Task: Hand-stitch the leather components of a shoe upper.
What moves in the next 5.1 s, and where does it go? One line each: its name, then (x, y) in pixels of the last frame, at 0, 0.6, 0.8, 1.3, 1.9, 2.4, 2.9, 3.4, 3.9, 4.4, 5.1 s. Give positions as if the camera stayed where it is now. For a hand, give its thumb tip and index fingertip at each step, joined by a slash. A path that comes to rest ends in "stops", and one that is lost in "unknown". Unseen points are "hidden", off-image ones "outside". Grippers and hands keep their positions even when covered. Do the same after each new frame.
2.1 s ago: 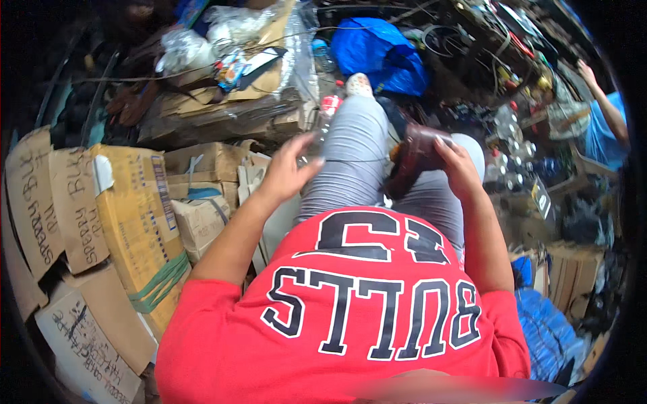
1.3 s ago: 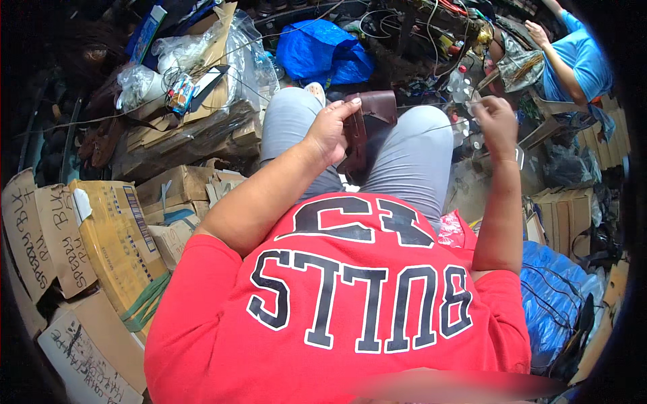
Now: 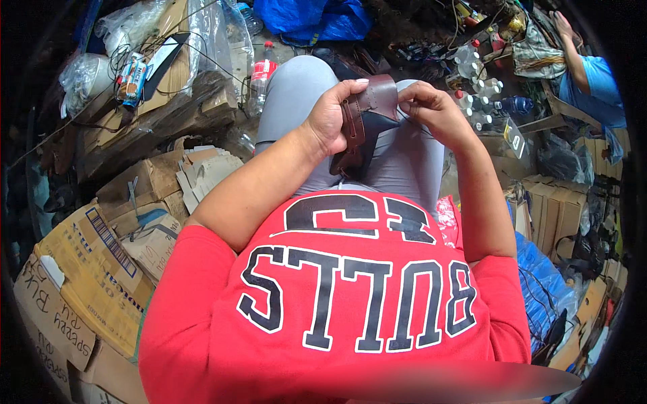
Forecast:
brown leather shoe upper: (368, 114) (368, 114) (369, 114) (370, 114) (371, 116) (375, 119) (374, 118) (374, 120) (374, 118) (372, 122) (388, 120)
dark stitching thread: (417, 124) (419, 130) (420, 131) (420, 132) (423, 135) (427, 141) (427, 141) (425, 142) hidden hidden hidden
left hand: (360, 81)/(383, 89) (361, 78)/(385, 89) (361, 77)/(385, 88) (363, 78)/(386, 89) (368, 82)/(387, 97) (371, 87)/(393, 103) (371, 84)/(393, 101) (372, 85)/(394, 102) (378, 88)/(399, 104) (376, 86)/(393, 97) (365, 131)/(367, 142)
right hand: (402, 107)/(396, 101) (400, 107)/(396, 103) (401, 107)/(395, 101) (399, 112)/(393, 105) (404, 118)/(390, 108) (407, 120)/(393, 112) (404, 119)/(398, 111) (402, 121)/(387, 109) (396, 120)/(396, 110) (392, 122)/(391, 114) unknown

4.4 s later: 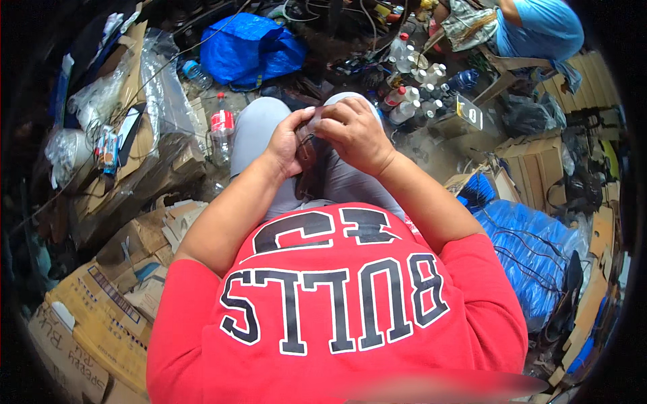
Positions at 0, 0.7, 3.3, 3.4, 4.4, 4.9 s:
brown leather shoe upper: (310, 141) (320, 135) (318, 132) (325, 136) (330, 133) (330, 132)
metal stitching needle: hidden hidden hidden hidden (514, 97) (361, 138)
dark stitching thread: hidden hidden (365, 136) (378, 138) (421, 122) (346, 138)
left hand: (307, 109)/(324, 114) (301, 151)/(310, 160) (312, 127)/(322, 123) (322, 139)/(332, 128) (321, 120)/(331, 118) (323, 122)/(336, 123)
right hand: (326, 135)/(321, 129) (596, 119)/(592, 97) (517, 42)/(498, 31) (449, 105)/(430, 83) (524, 90)/(520, 82) (368, 145)/(369, 137)

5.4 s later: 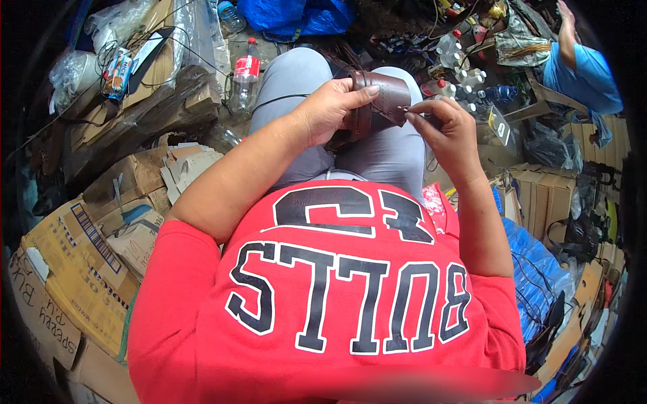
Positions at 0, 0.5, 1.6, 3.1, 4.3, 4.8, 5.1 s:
brown leather shoe upper: (377, 103) (376, 102) (365, 100) (368, 102) (360, 101) (356, 100) (351, 99)
metal stitching needle: (405, 110) (392, 110) (379, 102) (386, 112) (370, 102) (365, 104) (355, 101)
dark stitching thread: (386, 113) (382, 113) (283, 100) (290, 81) (372, 112) (368, 114) (301, 107)
left hand: (374, 88)/(383, 92) (377, 90)/(385, 95) (365, 94)/(377, 86) (68, 60)/(85, 40) (341, 97)/(351, 91) (327, 105)/(345, 99) (325, 97)/(342, 93)
right hand: (411, 119)/(414, 112) (400, 115)/(401, 107) (385, 108)/(382, 103) (395, 117)/(386, 110) (402, 114)/(376, 102) (389, 118)/(369, 105) (375, 109)/(359, 98)

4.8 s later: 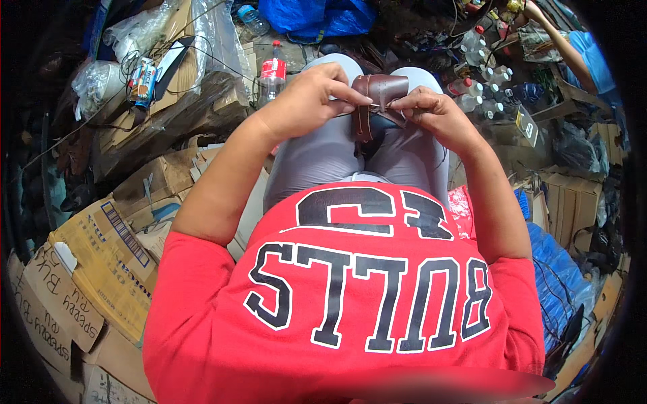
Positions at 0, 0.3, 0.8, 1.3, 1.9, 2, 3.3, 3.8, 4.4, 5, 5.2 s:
brown leather shoe upper: (378, 103) (373, 103) (370, 102) (365, 101) (363, 100) (363, 100) (374, 100) stops
metal stitching needle: (387, 107) (377, 103) (380, 106) (370, 102) (366, 97) (364, 96) (381, 93) hidden hidden (274, 46) hidden
metal stitching needle: (372, 105) (364, 101) (361, 99) (352, 95) (350, 92) (352, 92) (370, 92) hidden hidden (464, 52) hidden
dark stitching thread: (392, 116) (325, 110) (377, 111) (364, 106) (325, 103) (358, 102) (383, 107) (424, 145) (415, 150) (325, 84) (321, 87)
left hand: (349, 110)/(366, 103) (347, 100)/(363, 96) (353, 104)/(361, 99) (345, 97)/(349, 90) (339, 94)/(348, 86) (343, 95)/(349, 87) (359, 90)/(360, 85) (343, 95)/(356, 93) (353, 102)/(363, 99) (250, 32)/(257, 33) (242, 39)/(248, 41)
right hand: (412, 120)/(392, 108) (398, 112)/(382, 101) (389, 116)/(381, 103) (378, 113)/(373, 97) (372, 107)/(368, 94) (369, 106)/(366, 93) (386, 95)/(390, 95) (396, 102)/(400, 101) (405, 108)/(394, 105) (495, 45)/(483, 44) (494, 48)/(481, 42)

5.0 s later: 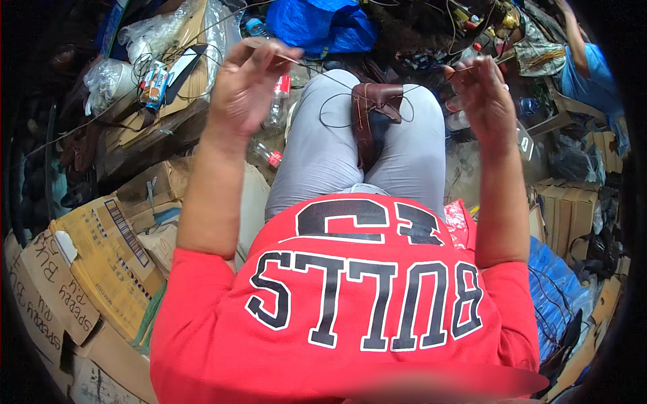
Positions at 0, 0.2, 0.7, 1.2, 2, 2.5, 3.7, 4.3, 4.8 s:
brown leather shoe upper: (374, 114) (374, 114) (374, 114) (391, 136) (398, 127) (397, 126) (395, 122) (391, 121) (388, 121)
metal stitching needle: (288, 59) hidden hidden hidden hidden hidden (362, 85) (381, 117) (382, 118)
metal stitching needle: (463, 70) hidden hidden hidden (423, 131) (418, 130) (407, 123) (403, 121) (399, 121)
dark stitching thread: (334, 97) (329, 99) (327, 109) (327, 109) (347, 125) (347, 125) (348, 125) (392, 127) (392, 128)
left hand: (267, 43)/(273, 45) (258, 49)/(264, 52) (324, 79)/(319, 56) (390, 132)/(398, 106) (387, 121)/(400, 93) (389, 122)/(401, 94) (358, 95)/(368, 84) (369, 114)/(380, 110) (370, 120)/(381, 116)
right hand: (492, 62)/(480, 62) (491, 65)/(479, 60) (459, 87)/(455, 85) (415, 140)/(425, 112) (432, 139)/(430, 132) (427, 137)/(424, 130) (417, 139)/(412, 126) (422, 127)/(408, 120) (418, 131)/(405, 122)

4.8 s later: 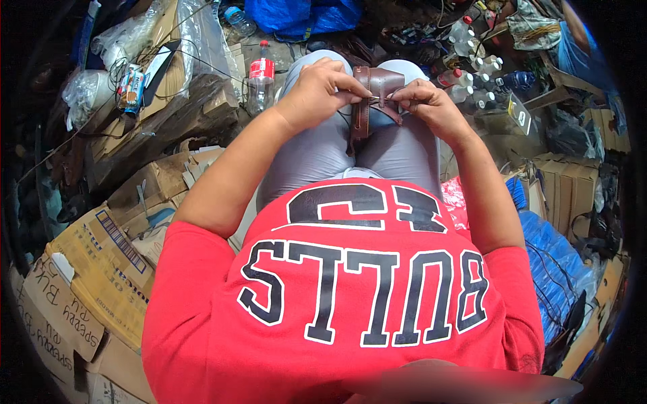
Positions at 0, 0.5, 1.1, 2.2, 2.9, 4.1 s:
brown leather shoe upper: (375, 100) (374, 99) (370, 97) (361, 98) (362, 99) (357, 97)
metal stitching needle: (369, 97) (366, 95) (363, 88) (314, 69) (349, 92) (344, 87)
metal stitching needle: (387, 99) (384, 97) (380, 92) (371, 91) (369, 93) (360, 93)
dark stitching thread: (380, 107) (338, 108) (330, 103) (306, 99) (322, 113) (322, 111)
left hand: (356, 100)/(367, 95) (352, 98)/(366, 92) (347, 88)/(361, 83) (301, 76)/(310, 71) (327, 90)/(343, 86) (338, 93)/(340, 82)
right hand: (409, 108)/(394, 99) (409, 110)/(390, 97) (398, 103)/(386, 91) (386, 99)/(375, 92) (385, 100)/(374, 95) (367, 101)/(362, 90)

